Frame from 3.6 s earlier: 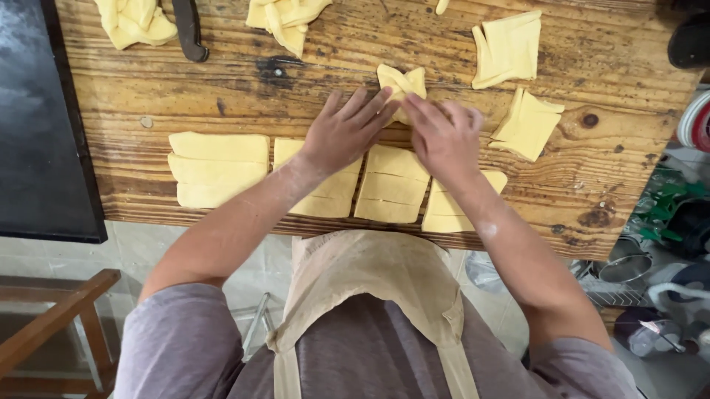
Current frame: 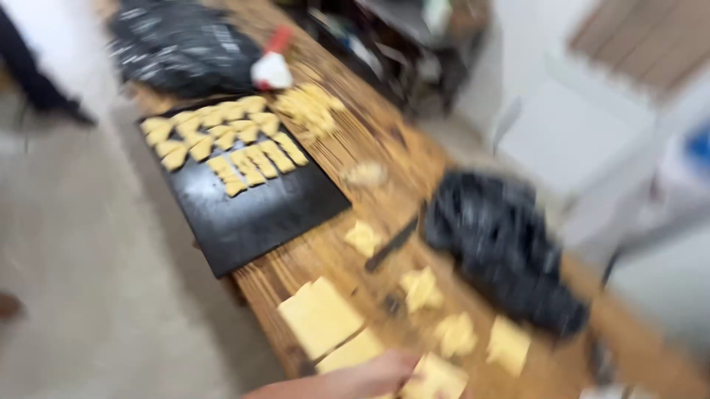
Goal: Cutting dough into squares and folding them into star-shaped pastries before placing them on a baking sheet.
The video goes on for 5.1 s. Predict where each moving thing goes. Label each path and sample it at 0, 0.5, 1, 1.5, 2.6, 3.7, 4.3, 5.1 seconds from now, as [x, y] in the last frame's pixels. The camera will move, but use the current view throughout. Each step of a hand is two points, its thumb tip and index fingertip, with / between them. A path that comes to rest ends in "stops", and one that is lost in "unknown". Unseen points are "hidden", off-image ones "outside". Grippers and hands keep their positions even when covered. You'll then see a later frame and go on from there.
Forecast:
slit dough square for star pastry: [435, 380] outside outside outside outside outside outside [474, 398]
left hand: [425, 379]/[432, 371] [455, 392]/[453, 374] outside/[456, 391] outside/[463, 389] outside/[465, 379] outside/[463, 398] outside outside/[465, 398]
right hand: [469, 347]/[476, 336] outside outside/[475, 396] outside outside outside outside outside

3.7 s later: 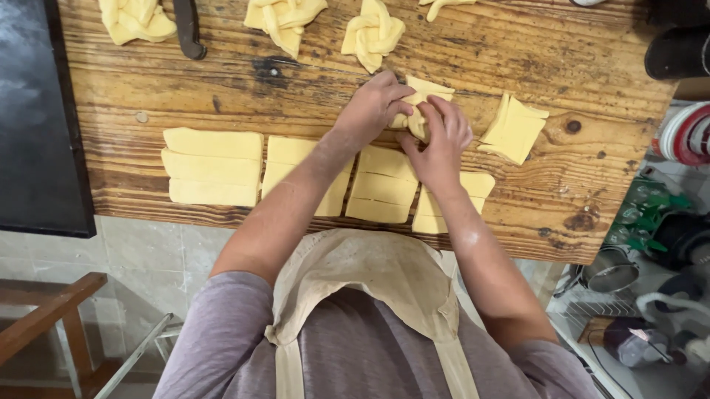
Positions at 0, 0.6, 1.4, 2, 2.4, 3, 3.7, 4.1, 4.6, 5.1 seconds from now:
slit dough square for star pastry: [422, 106] [420, 102] [418, 92] [424, 97] [419, 95] [425, 92] [426, 92] [425, 94] [421, 97] [426, 85]
left hand: [414, 106]/[413, 91] [410, 107]/[421, 92] [412, 111]/[411, 103] [413, 85]/[403, 62] [407, 99]/[408, 76] [411, 109]/[414, 95] [420, 110]/[404, 98] [410, 101]/[414, 84] [411, 103]/[409, 92] [414, 107]/[418, 98]
right hand: [403, 137]/[418, 108] [413, 129]/[407, 114] [421, 131]/[409, 114] [428, 136]/[422, 107] [428, 98]/[432, 65] [414, 125]/[426, 105] [412, 130]/[423, 100] [426, 125]/[427, 110] [416, 113]/[424, 106] [419, 106]/[423, 101]

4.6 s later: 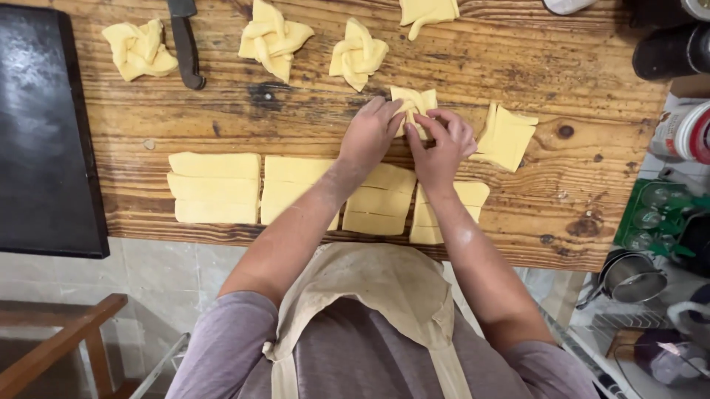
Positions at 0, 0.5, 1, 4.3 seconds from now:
slit dough square for star pastry: [413, 110] [417, 99] [416, 97] outside
left hand: [403, 116]/[400, 106] [405, 120]/[408, 111] [412, 106]/[409, 99] [127, 276]/[148, 255]
right hand: [407, 125]/[415, 118] [412, 119]/[416, 113] [406, 119]/[411, 108] [545, 164]/[545, 141]

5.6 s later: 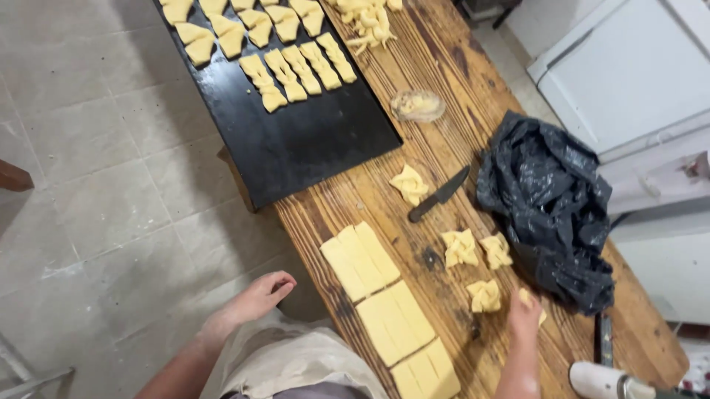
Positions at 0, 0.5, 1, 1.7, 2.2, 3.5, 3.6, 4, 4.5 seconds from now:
slit dough square for star pastry: hidden hidden [499, 372] [479, 375] [479, 371] [480, 362] [483, 362] stops
left hand: [293, 284]/[296, 288] [363, 288]/[366, 294] [486, 354]/[471, 327] [488, 365]/[487, 362] [482, 359]/[473, 351] [478, 360]/[494, 347] [488, 361]/[499, 341] [497, 364]/[490, 340] [483, 354]/[494, 349]

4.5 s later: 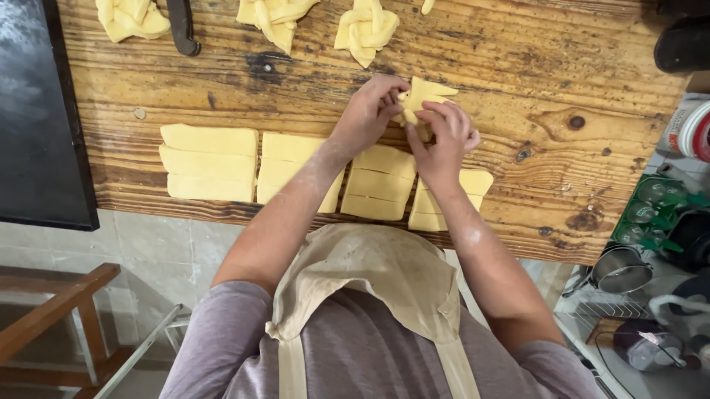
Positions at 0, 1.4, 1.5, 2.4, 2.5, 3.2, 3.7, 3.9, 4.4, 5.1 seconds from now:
slit dough square for star pastry: [423, 103] [425, 94] [425, 95] [421, 100] [424, 98] [415, 93] [414, 92] [413, 88] [409, 98] [416, 103]
left hand: [402, 105]/[406, 89] [421, 95]/[420, 77] [419, 95]/[415, 72] [419, 118]/[408, 94] [381, 117]/[402, 103] [409, 109]/[407, 90] [404, 116]/[398, 115] [401, 116]/[401, 107] [399, 109]/[402, 104] [413, 101]/[416, 99]
right hand: [408, 125]/[416, 117] [412, 123]/[421, 111] [415, 122]/[421, 113] [411, 126]/[420, 107] [426, 126]/[422, 112] [418, 116]/[428, 100] [412, 112]/[426, 104] [413, 108]/[424, 106] [406, 111]/[420, 105] [413, 114]/[418, 102]

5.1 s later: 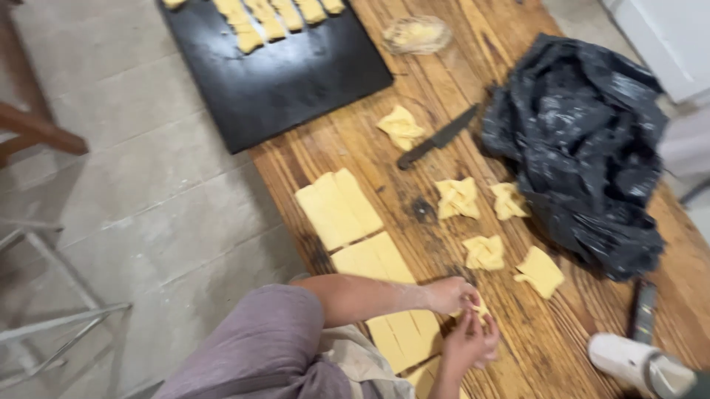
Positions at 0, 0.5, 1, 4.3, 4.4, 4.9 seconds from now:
slit dough square for star pastry: [475, 309] [473, 304] [479, 311] hidden [547, 338] [547, 338]
slit dough square with trailing strip: [540, 272] [540, 272] [540, 272] [490, 314] [480, 319] [465, 308]
left hand: [477, 307]/[477, 307] [473, 303]/[476, 299] [468, 323]/[479, 321] [475, 294]/[477, 285] [478, 310]/[482, 306] [473, 300]/[473, 292]
right hand: [468, 313]/[473, 311] [469, 308]/[474, 306] [458, 339]/[468, 325] unknown

